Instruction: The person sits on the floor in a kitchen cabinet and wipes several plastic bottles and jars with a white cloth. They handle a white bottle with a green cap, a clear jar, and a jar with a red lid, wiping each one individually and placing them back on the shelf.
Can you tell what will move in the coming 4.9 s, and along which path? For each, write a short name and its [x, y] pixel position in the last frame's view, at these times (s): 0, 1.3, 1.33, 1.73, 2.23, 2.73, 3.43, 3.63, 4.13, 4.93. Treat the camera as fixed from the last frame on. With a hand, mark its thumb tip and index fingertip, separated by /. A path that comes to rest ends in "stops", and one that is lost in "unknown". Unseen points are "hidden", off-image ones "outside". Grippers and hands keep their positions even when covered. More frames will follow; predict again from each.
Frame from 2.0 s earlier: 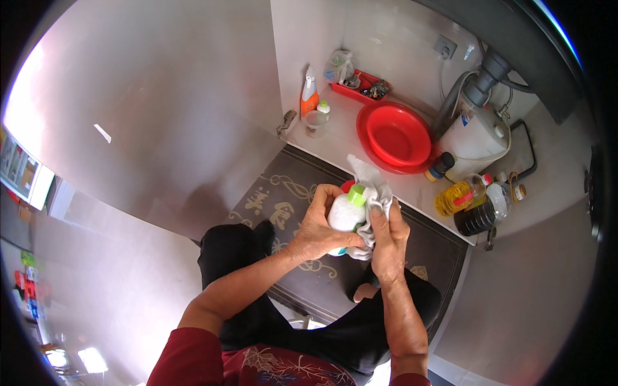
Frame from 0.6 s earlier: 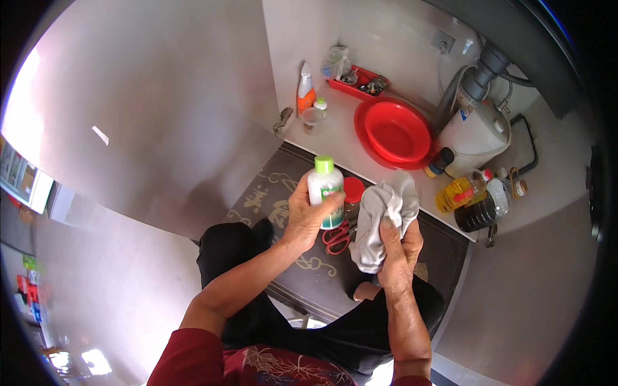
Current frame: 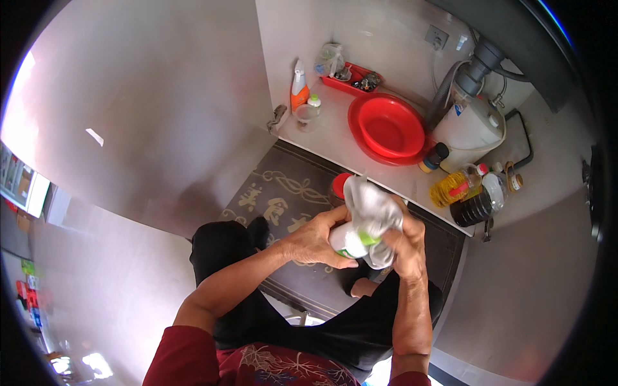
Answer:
white bottle with green cap: [351, 240] [310, 187] [312, 188] [314, 191] [317, 203] [300, 172] [301, 116] [304, 109] [308, 103] [308, 103]
white cloth: [374, 214] [336, 246] [339, 242] [331, 251] [341, 217] [330, 254] [335, 255] [339, 249] [348, 244] [355, 247]
left hand: [352, 269]/[361, 229] [326, 192]/[313, 170] [327, 192]/[313, 170] [329, 197]/[313, 174] [327, 208]/[322, 188] [314, 178]/[306, 164] [311, 125]/[295, 110] [312, 119]/[299, 101] [309, 118]/[290, 102] [339, 183]/[317, 156]
right hand: [381, 240]/[369, 219] [351, 215]/[339, 209] [354, 212]/[342, 206] [340, 220]/[332, 212] [340, 232]/[345, 207] [335, 272]/[334, 255] [338, 270]/[341, 259] [343, 266]/[345, 253] [351, 261]/[354, 248] [355, 260]/[361, 243]

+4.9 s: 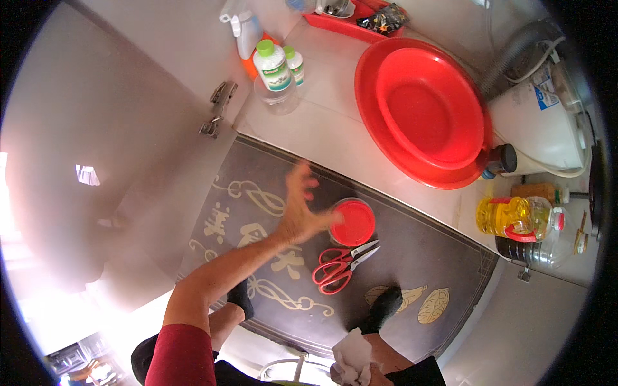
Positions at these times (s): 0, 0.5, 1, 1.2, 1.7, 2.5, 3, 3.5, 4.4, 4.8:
white cloth: [351, 358] [364, 346] outside outside outside outside outside outside outside [347, 383]
clear jar with red lid: [351, 223] [348, 228] [334, 351] outside outside outside outside outside outside outside
left hand: [341, 217]/[303, 162] [360, 249]/[348, 201] [340, 365]/[347, 314] outside/[336, 368] outside/[287, 372] outside/[287, 375] outside outside/[275, 369] outside/[229, 346] outside/[242, 365]
right hand: [346, 380]/[361, 351] outside/[372, 359] outside outside outside outside outside/[317, 376] outside outside outside/[344, 362]

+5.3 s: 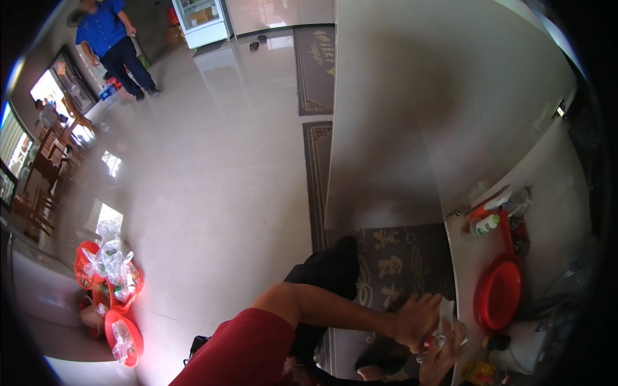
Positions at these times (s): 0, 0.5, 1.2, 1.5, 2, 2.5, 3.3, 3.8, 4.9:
white cloth: [444, 325] [454, 340] [455, 333] [471, 308] [475, 284] [460, 310] [474, 289] [449, 307] hidden
clear jar with red lid: [427, 330] [428, 339] [449, 306] [439, 321] [436, 301] [438, 294] [434, 314] [441, 268] [450, 281]
left hand: [413, 347]/[441, 309] [409, 356]/[447, 319] [444, 329]/[459, 277] [423, 346]/[458, 301] [427, 323]/[451, 273] [433, 319]/[442, 261] [427, 348]/[466, 298] [447, 291]/[439, 233] [445, 309]/[452, 247]
right hand: [437, 337]/[447, 320] [443, 351]/[466, 327] [471, 329]/[466, 314] [474, 314]/[466, 305] [458, 313]/[472, 295] [474, 296]/[460, 289] [469, 301]/[472, 287] [457, 304]/[462, 292] unknown

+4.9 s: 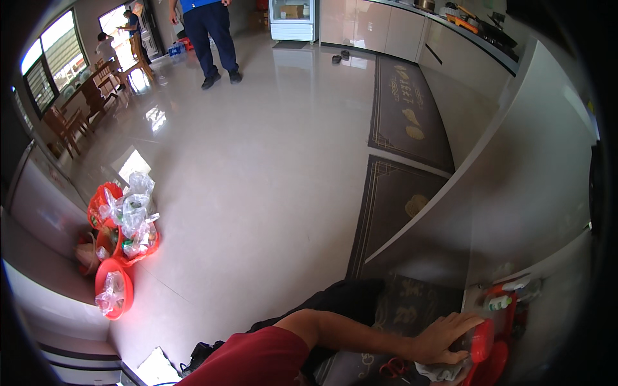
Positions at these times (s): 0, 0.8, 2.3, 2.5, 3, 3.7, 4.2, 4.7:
white cloth: hidden hidden [454, 366] [451, 362] [431, 374] [458, 366] [464, 367] [453, 383]
clear jar with red lid: [468, 342] [467, 355] [470, 331] [473, 324] [470, 339] [457, 342] outside outside
left hand: [456, 364]/[480, 315] [450, 384]/[480, 338] [471, 350]/[471, 307] [474, 344]/[472, 297] [459, 357]/[478, 309] [445, 367]/[468, 316] outside/[476, 348] outside/[476, 359]

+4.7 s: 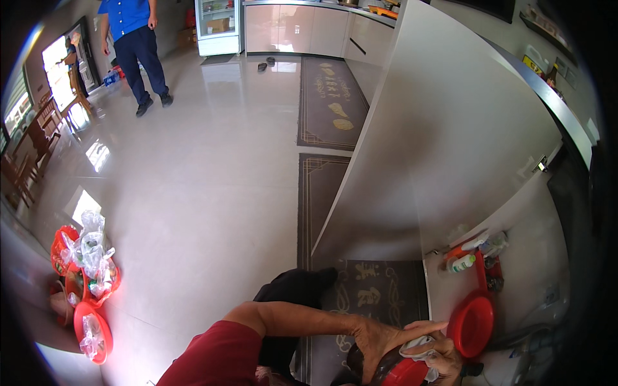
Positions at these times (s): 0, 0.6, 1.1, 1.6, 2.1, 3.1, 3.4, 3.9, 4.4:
white cloth: [421, 349] [446, 348] [427, 340] [398, 355] [419, 346] [438, 329] [433, 323] [438, 338] [429, 345]
clear jar with red lid: [396, 370] [431, 334] [437, 298] [436, 337] [444, 304] [413, 360] [413, 355] [439, 306] [448, 307]
left hand: [362, 383]/[444, 321] [408, 358]/[448, 283] [435, 328]/[436, 272] [414, 365]/[454, 311] [431, 328]/[438, 270] [386, 379]/[445, 312] [399, 368]/[450, 302] [431, 334]/[442, 278] [445, 337]/[449, 275]
right hand: [424, 376]/[407, 352] [473, 327]/[453, 313] [445, 331]/[455, 319] [453, 333]/[448, 315] [451, 330]/[443, 314] [446, 333]/[437, 308] [460, 333]/[435, 330] [460, 327]/[463, 305] [455, 323]/[446, 305]

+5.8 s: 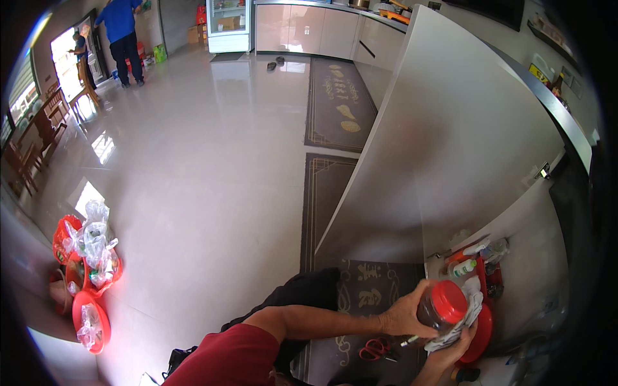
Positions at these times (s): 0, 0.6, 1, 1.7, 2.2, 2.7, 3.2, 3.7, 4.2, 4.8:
white cloth: [462, 317] [468, 314] [431, 287] [444, 332] [437, 310] [432, 337] [402, 342] [455, 340] [464, 317] [420, 352]
clear jar with red lid: [440, 307] [443, 325] [435, 326] [442, 306] [430, 353] [439, 308] [443, 288] [450, 305] [439, 340] [401, 359]
left hand: [434, 333]/[440, 283] [430, 351]/[451, 300] [415, 353]/[449, 302] [430, 342]/[442, 276] [401, 372]/[450, 329] [429, 330]/[448, 280] [443, 310]/[440, 263] [443, 333]/[452, 279] [416, 364]/[452, 295] [385, 374]/[441, 331]
right hand: [468, 328]/[472, 309] [464, 335]/[473, 318] [451, 330]/[441, 316] [455, 326]/[463, 314] [457, 325]/[448, 311] [460, 312]/[448, 302] [434, 328]/[423, 316] [454, 345]/[461, 338] [470, 332]/[466, 321] [406, 373]/[411, 363]

